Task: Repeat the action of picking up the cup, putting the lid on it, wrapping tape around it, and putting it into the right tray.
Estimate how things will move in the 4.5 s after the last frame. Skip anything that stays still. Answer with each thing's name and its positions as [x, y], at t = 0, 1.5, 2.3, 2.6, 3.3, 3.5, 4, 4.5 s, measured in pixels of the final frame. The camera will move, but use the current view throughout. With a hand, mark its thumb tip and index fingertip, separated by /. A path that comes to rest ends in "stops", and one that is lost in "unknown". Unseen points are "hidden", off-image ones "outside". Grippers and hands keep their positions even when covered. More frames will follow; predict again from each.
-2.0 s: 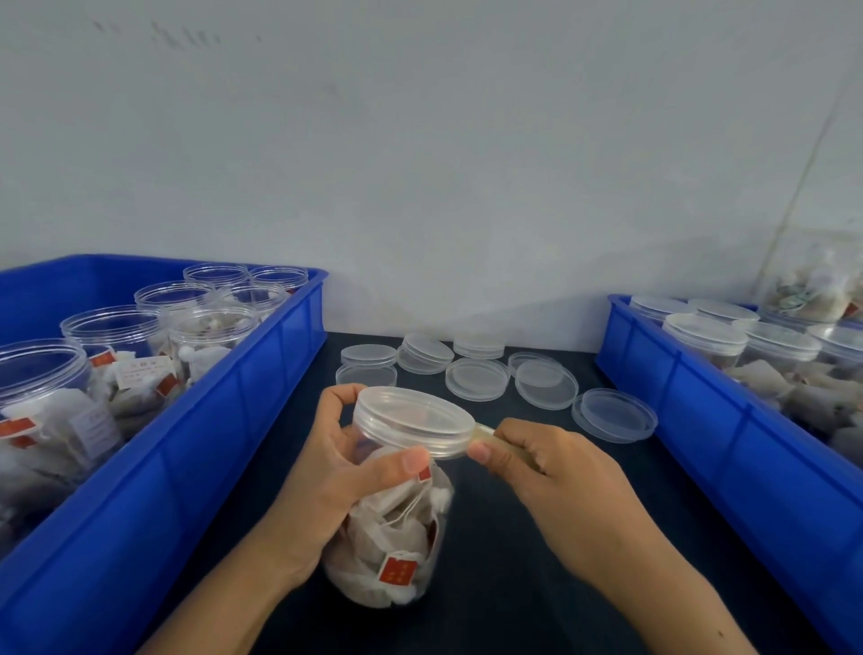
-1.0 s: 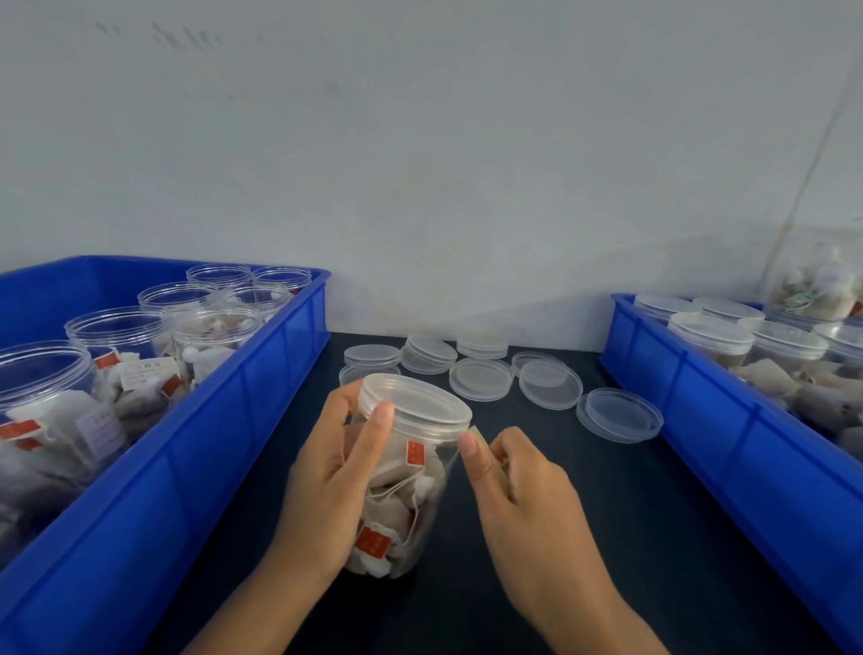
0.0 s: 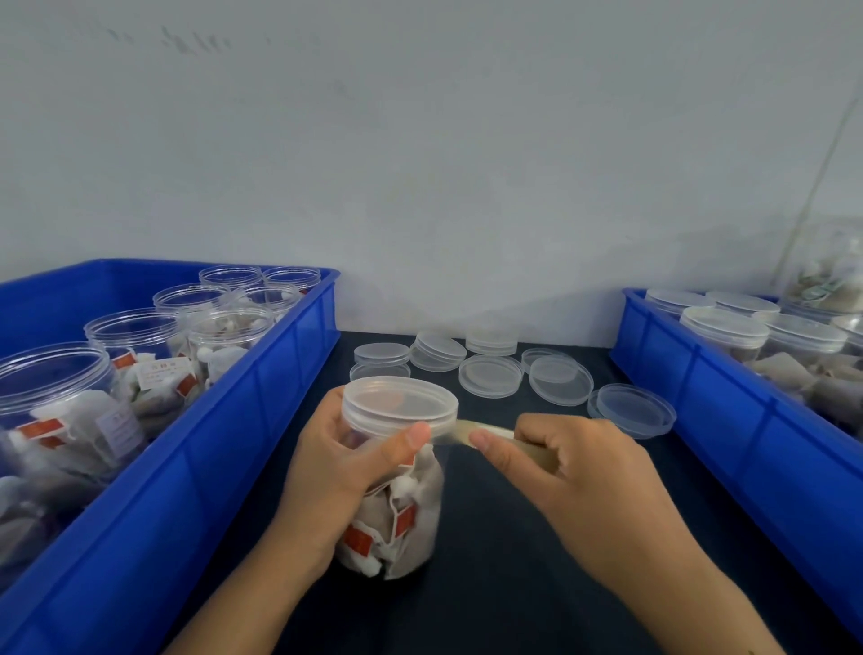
clear lidded jar of tea bags: [394, 479] [389, 483] [400, 503] [403, 511] [408, 496] [406, 496] [399, 466] [394, 452]
roll of clear tape: [506, 443] [475, 459] [518, 443] [516, 445] [499, 450] [496, 450] [484, 465] [475, 453]
left hand: [437, 435]/[399, 391] [436, 421]/[389, 381] [424, 467]/[415, 394] [427, 476]/[415, 400] [480, 472]/[396, 371] [468, 465]/[393, 377] [475, 494]/[406, 375] [471, 485]/[397, 355]
right hand: [475, 443]/[528, 478] [427, 470]/[486, 484] [484, 443]/[512, 465] [483, 443]/[512, 463] [472, 448]/[504, 481] [464, 440]/[490, 473] [465, 452]/[476, 489] [455, 453]/[478, 497]

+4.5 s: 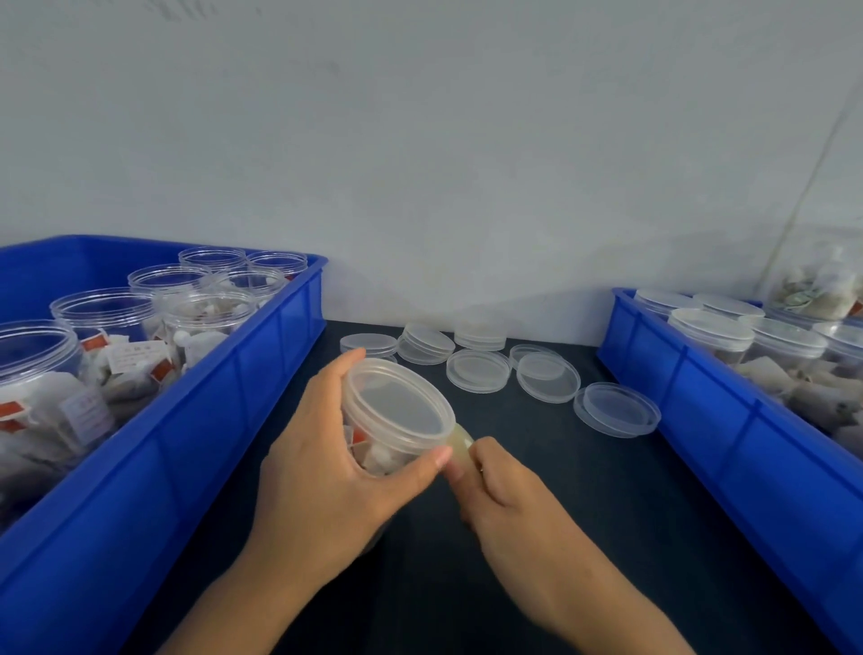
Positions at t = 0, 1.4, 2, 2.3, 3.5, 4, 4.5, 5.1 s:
clear lidded jar of tea bags: [379, 446] [393, 434] [407, 436] [416, 439] [411, 439] [405, 444] [424, 464] [618, 351]
roll of clear tape: [462, 448] [481, 446] [488, 444] [491, 445] [509, 426] [474, 487] [486, 478] [486, 478]
left hand: [458, 482]/[386, 345] [469, 480]/[394, 365] [477, 473]/[410, 356] [485, 485]/[419, 359] [499, 475]/[400, 354] [486, 470]/[390, 353] [499, 471]/[404, 364] [673, 357]/[546, 253]
right hand: [442, 448]/[465, 493] [474, 452]/[489, 476] [486, 445]/[500, 471] [491, 445]/[502, 469] [478, 425]/[484, 452] [456, 424]/[451, 399] [459, 431]/[447, 375] [654, 255]/[604, 242]

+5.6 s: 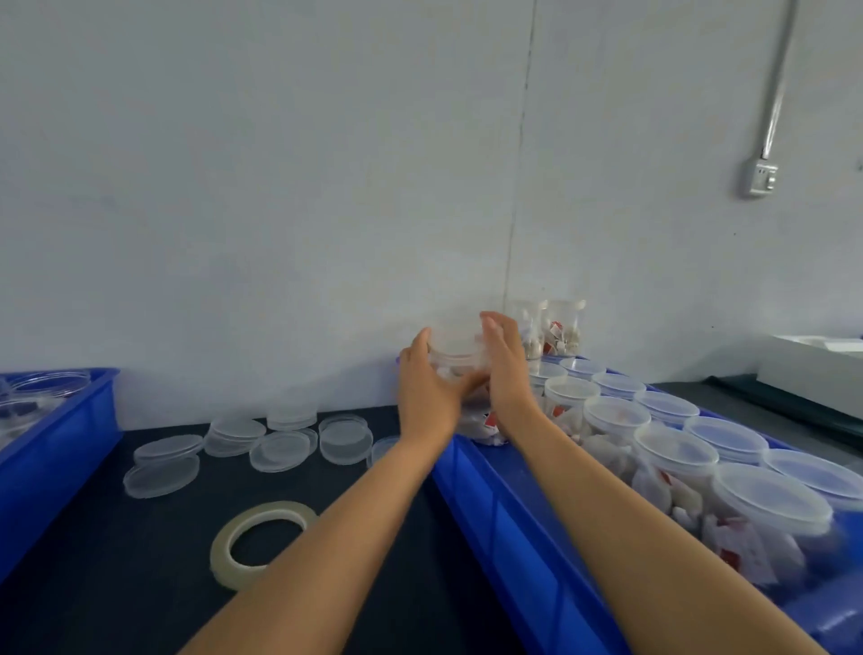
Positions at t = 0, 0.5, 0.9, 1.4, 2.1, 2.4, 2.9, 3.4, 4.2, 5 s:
clear lidded jar of tea bags: [468, 388] [488, 424] [475, 417] [448, 412] stops
roll of clear tape: [266, 544] [266, 544] [266, 544] [266, 544] [266, 544] [266, 544] [266, 544] [266, 544] [266, 544] [228, 548]
clear jar of tea bags: hidden hidden hidden hidden outside outside outside outside [113, 542] [150, 540]
left hand: [491, 363]/[431, 321] [499, 423]/[465, 396] [463, 413]/[455, 398] [420, 419]/[417, 401] outside outside outside outside [169, 562]/[106, 464] [193, 571]/[139, 522]
right hand: [488, 319]/[479, 314] [495, 403]/[499, 400] [495, 390]/[493, 405] [466, 363]/[478, 364] [69, 485]/[53, 497] outside outside outside [145, 536]/[154, 504] [207, 554]/[233, 494]

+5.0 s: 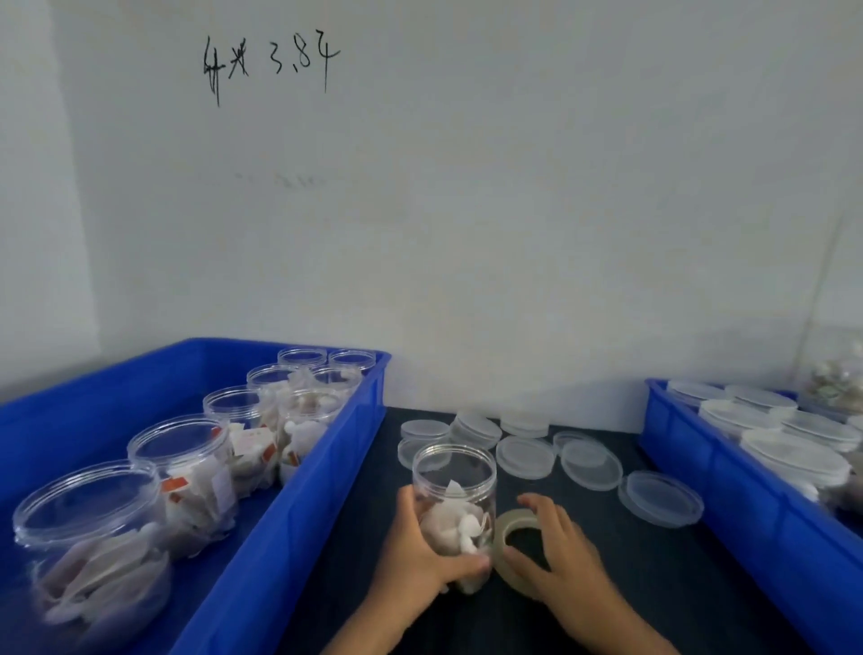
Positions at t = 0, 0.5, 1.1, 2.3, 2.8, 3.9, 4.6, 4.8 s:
roll of clear tape: [530, 551] [543, 538] [550, 549] stops
clear jar of tea bags: [454, 517] [458, 507] [458, 509] [458, 511] [473, 509] [484, 510] [479, 515] [477, 517]
clear plastic lid: [525, 455] [525, 455] [521, 453] [521, 483] [500, 452] [543, 492] [537, 503] [541, 509]
left hand: [490, 560]/[441, 497] [500, 561]/[454, 480] [497, 566]/[448, 494] [499, 561]/[446, 492] [509, 575]/[457, 475] [502, 580]/[459, 481] [465, 493]/[481, 499] [476, 510]/[469, 492]
right hand: [494, 547]/[509, 492] [510, 562]/[541, 490] [510, 472]/[537, 433] [506, 503]/[497, 415] [475, 473]/[476, 397] [518, 481]/[532, 448] [524, 501]/[523, 451] [526, 489]/[525, 466]

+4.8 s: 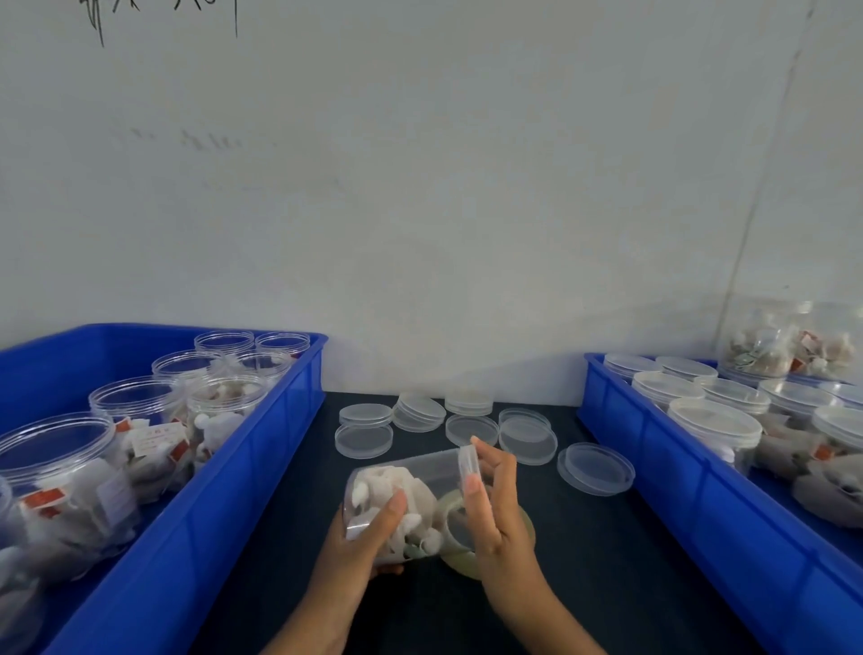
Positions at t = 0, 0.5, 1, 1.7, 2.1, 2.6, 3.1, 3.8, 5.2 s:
roll of clear tape: [479, 536] [479, 536] [479, 536] [479, 536] [470, 532] [496, 527] [496, 529] [485, 531] [504, 538]
clear jar of tea bags: [409, 506] [406, 508] [415, 514] [430, 513] [386, 496] [379, 499] [382, 486] stops
clear plastic lid: [475, 493] [471, 498] [480, 507] [481, 485] [400, 442] [377, 445] stops
left hand: [407, 500]/[403, 480] [408, 497]/[394, 474] [420, 501]/[405, 483] [448, 578]/[399, 455] [420, 530]/[356, 473] [404, 524]/[362, 466] [451, 535]/[444, 503] [434, 549]/[438, 552] [450, 548]/[443, 528]
right hand: [457, 474]/[460, 449] [459, 477]/[455, 443] [466, 483]/[475, 417] [464, 473]/[459, 434] [451, 507]/[457, 469] [452, 528]/[467, 545] [449, 529]/[472, 559] [436, 536]/[451, 557] [446, 543]/[440, 551]

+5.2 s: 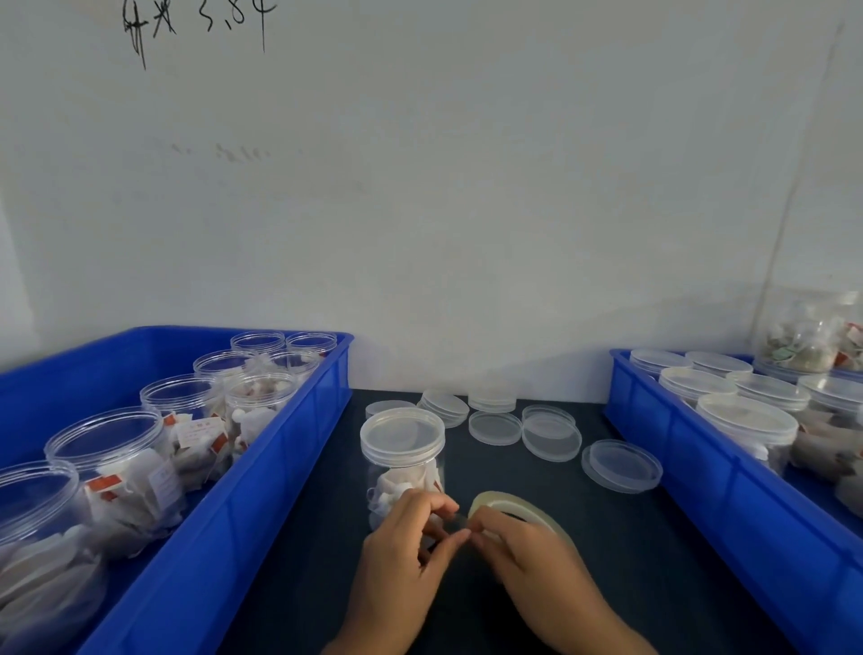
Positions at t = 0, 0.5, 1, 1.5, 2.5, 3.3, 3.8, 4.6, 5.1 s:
roll of clear tape: [523, 529] [528, 535] [533, 524] [512, 501] [524, 470] [522, 471] [525, 474] [515, 475] [512, 504]
clear jar of tea bags: [405, 475] [405, 475] [405, 475] [405, 475] [453, 530] [451, 531] [456, 534] [446, 539] [430, 545]
clear plastic lid: [402, 434] [402, 434] [402, 434] [402, 434] [459, 456] [459, 457] [462, 459] [445, 462] [439, 467]
left hand: [472, 538]/[464, 519] [461, 543]/[461, 534] [438, 529]/[443, 529] [405, 476]/[377, 440] [469, 504]/[444, 454] [451, 464]/[453, 475] [455, 468]/[454, 486] [478, 488]/[447, 446] [456, 492]/[441, 455]
right hand: [467, 534]/[462, 542] [469, 534]/[458, 541] [480, 523]/[482, 528] [487, 491]/[507, 533] [496, 462]/[510, 519] [493, 464]/[508, 521] [485, 465]/[489, 511] [489, 470]/[491, 515] [502, 475]/[485, 443]

